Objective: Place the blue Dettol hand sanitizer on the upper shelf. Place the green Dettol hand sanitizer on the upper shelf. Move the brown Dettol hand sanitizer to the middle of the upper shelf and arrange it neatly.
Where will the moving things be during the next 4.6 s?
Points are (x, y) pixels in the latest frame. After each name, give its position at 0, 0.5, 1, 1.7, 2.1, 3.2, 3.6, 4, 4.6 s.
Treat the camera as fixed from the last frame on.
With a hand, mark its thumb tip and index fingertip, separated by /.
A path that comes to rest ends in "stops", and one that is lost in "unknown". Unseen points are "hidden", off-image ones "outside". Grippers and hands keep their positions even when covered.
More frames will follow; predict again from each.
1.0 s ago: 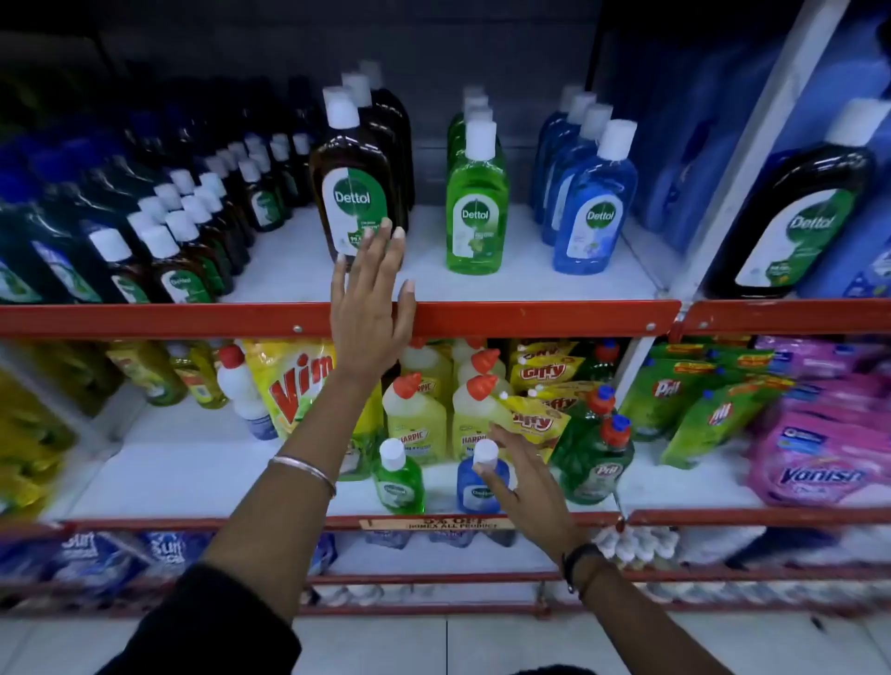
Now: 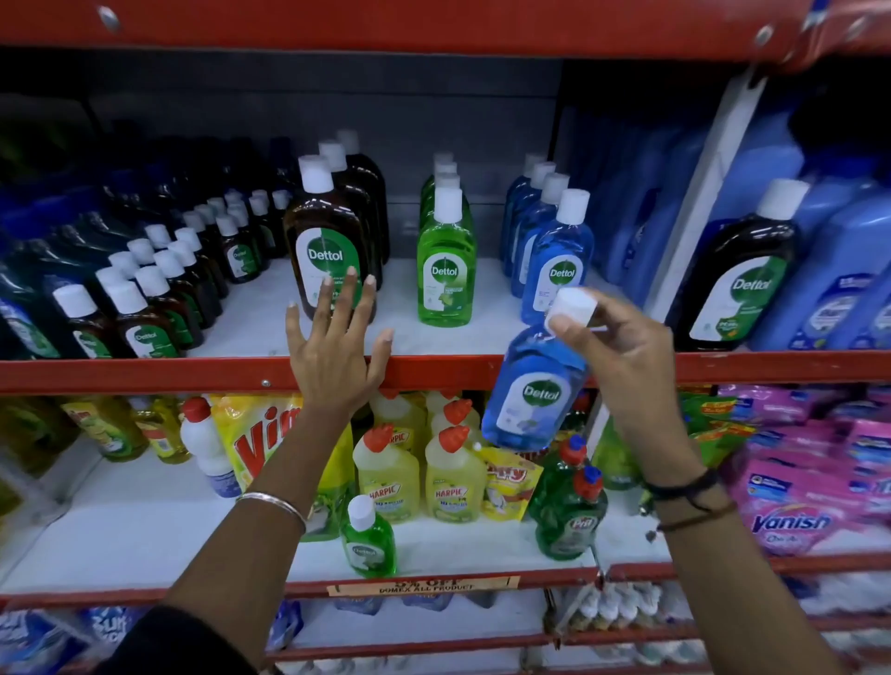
blue Dettol bottle: (537, 383) (566, 290) stops
green Dettol bottle: (369, 543) (369, 543) (369, 543) (369, 543) (368, 538) (449, 292) stops
left hand: (383, 323)/(363, 278) (381, 324)/(364, 282) (380, 324)/(362, 279) (352, 324)/(343, 282) (353, 326)/(344, 282) (354, 327)/(344, 286) stops
right hand: (554, 320)/(555, 295) (583, 225)/(585, 207) (574, 236)/(578, 215) (362, 514)/(374, 472) (354, 520)/(368, 496) (450, 229)/(456, 210) (438, 231)/(443, 215) (579, 227)/(604, 196) (688, 277)/(808, 259)

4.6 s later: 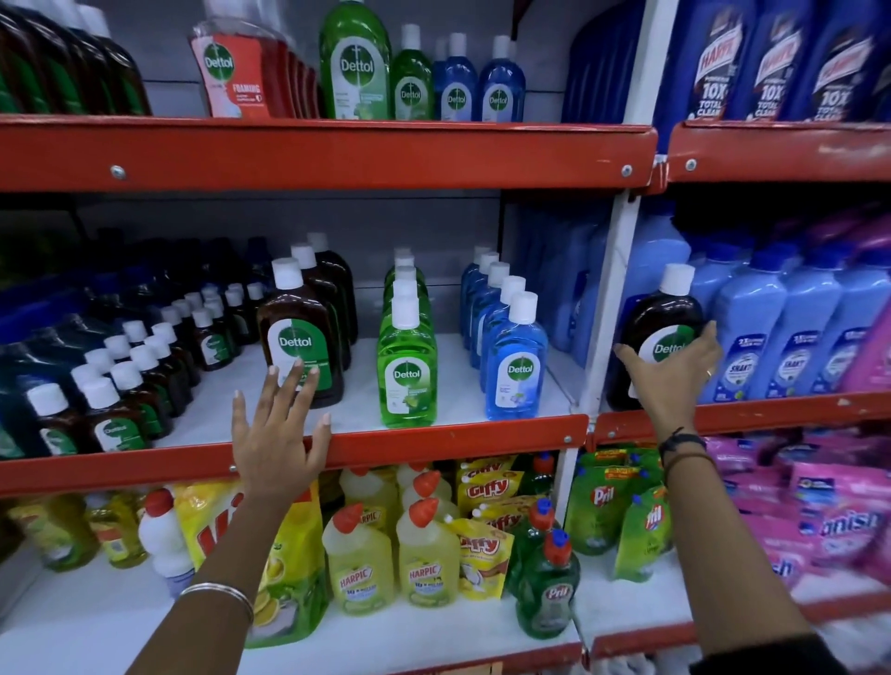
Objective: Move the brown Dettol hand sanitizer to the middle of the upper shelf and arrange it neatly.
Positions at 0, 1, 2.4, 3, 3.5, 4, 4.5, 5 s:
large brown Dettol bottle: (659, 345) (580, 322) (286, 366) stops
left hand: (323, 412)/(309, 372) (268, 404)/(255, 362) (228, 384)/(213, 339) (198, 366)/(221, 330) (210, 371)/(228, 337) (341, 355)/(366, 326) (356, 357)/(378, 329) (438, 369)/(458, 337)
right hand: (616, 344)/(709, 325) (511, 316)/(638, 293) (310, 357)/(342, 343) (334, 358)/(324, 351) (331, 374)/(334, 349) (459, 363)/(464, 335) (464, 355)/(434, 341) (589, 368)/(561, 340)

